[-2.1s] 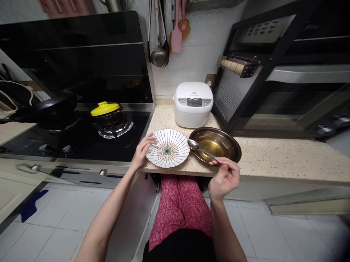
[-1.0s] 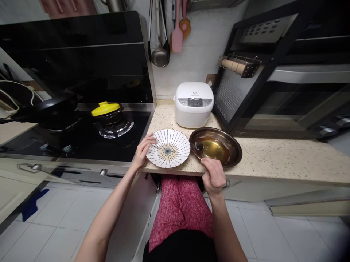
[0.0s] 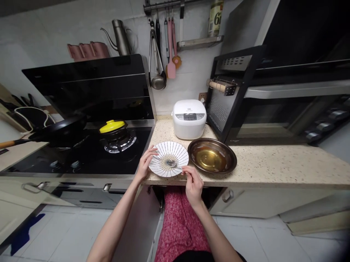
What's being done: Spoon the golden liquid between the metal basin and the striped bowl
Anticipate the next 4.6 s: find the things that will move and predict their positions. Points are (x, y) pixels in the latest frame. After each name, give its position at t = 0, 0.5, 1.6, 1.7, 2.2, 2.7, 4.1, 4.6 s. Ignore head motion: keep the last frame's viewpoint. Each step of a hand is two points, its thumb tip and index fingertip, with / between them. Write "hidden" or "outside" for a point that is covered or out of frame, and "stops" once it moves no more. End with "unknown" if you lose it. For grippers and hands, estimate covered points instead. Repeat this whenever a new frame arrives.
metal spoon: (176, 166) (175, 166) (174, 165) (176, 166) (176, 167) (177, 165) (205, 159) (201, 160)
right hand: (188, 171)/(182, 172) (187, 170)/(181, 171) (189, 171)/(183, 174) (191, 171)/(185, 173) (190, 170)/(187, 173) (193, 169)/(188, 173) (215, 168)/(210, 171) (202, 175)/(195, 175)

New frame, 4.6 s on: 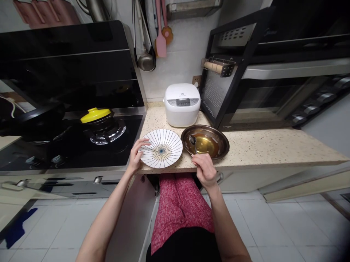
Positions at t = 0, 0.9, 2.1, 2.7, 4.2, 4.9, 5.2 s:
metal spoon: (195, 147) (170, 156) (167, 157) (173, 153) (192, 146) (183, 149) (172, 155)
right hand: (196, 162)/(189, 162) (183, 162)/(177, 166) (185, 160)/(179, 166) (195, 158)/(188, 162) (194, 161)/(188, 163) (196, 168)/(189, 169) (184, 166)/(177, 169)

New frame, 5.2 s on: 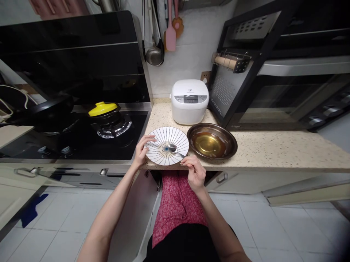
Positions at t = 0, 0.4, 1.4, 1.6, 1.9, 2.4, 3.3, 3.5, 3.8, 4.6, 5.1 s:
metal spoon: (178, 152) (176, 155) (173, 155) (176, 154) (184, 150) (203, 145) (200, 146) (202, 146) (190, 151) (176, 154) (175, 156)
right hand: (190, 164)/(183, 167) (188, 163)/(182, 166) (193, 161)/(186, 166) (197, 160)/(189, 166) (206, 159)/(199, 163) (226, 158)/(217, 160) (201, 161)/(194, 162) (213, 164)/(205, 164) (204, 168)/(196, 168) (191, 164)/(185, 168) (194, 162)/(187, 168)

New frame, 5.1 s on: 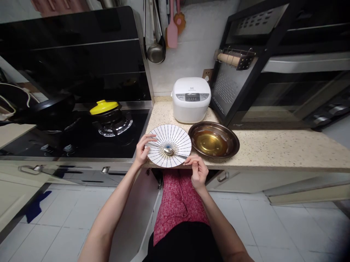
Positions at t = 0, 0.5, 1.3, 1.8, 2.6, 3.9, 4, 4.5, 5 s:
metal spoon: (176, 154) (176, 154) (191, 146) (208, 142) (203, 144) (181, 152) (181, 154) (176, 156) (174, 157)
right hand: (195, 161)/(188, 167) (198, 158)/(192, 165) (216, 154)/(208, 158) (235, 152)/(225, 155) (207, 158)/(200, 159) (195, 163)/(188, 166) (194, 164)/(187, 166) (195, 161)/(187, 166) (197, 159)/(190, 165)

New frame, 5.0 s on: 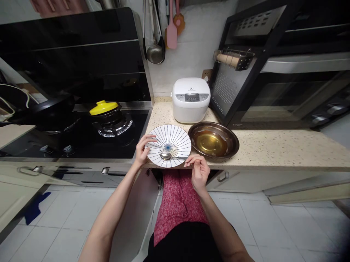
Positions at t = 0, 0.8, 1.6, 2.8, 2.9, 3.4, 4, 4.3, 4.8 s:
metal spoon: (174, 157) (192, 150) (210, 145) (206, 146) (206, 145) (183, 152) (181, 153) stops
right hand: (197, 159)/(190, 165) (218, 157)/(210, 161) (234, 155)/(224, 157) (217, 160)/(209, 158) (221, 162)/(213, 161) (198, 165)/(190, 166) (195, 163)/(188, 165) (196, 162)/(188, 165) (199, 159)/(191, 164)

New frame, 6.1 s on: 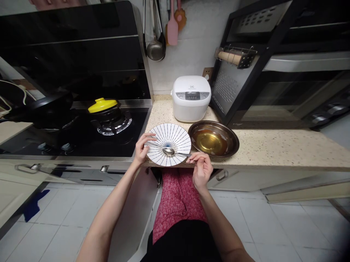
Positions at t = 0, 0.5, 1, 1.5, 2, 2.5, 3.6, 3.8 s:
metal spoon: (177, 153) (189, 148) (208, 143) (205, 144) (201, 145) (199, 147) (179, 152) (180, 152)
right hand: (201, 157)/(194, 162) (215, 154)/(207, 158) (235, 154)/(225, 156) (215, 156)/(208, 156) (204, 158)/(197, 158) (221, 164)/(211, 163) (198, 158)/(190, 162) (199, 158)/(191, 162)

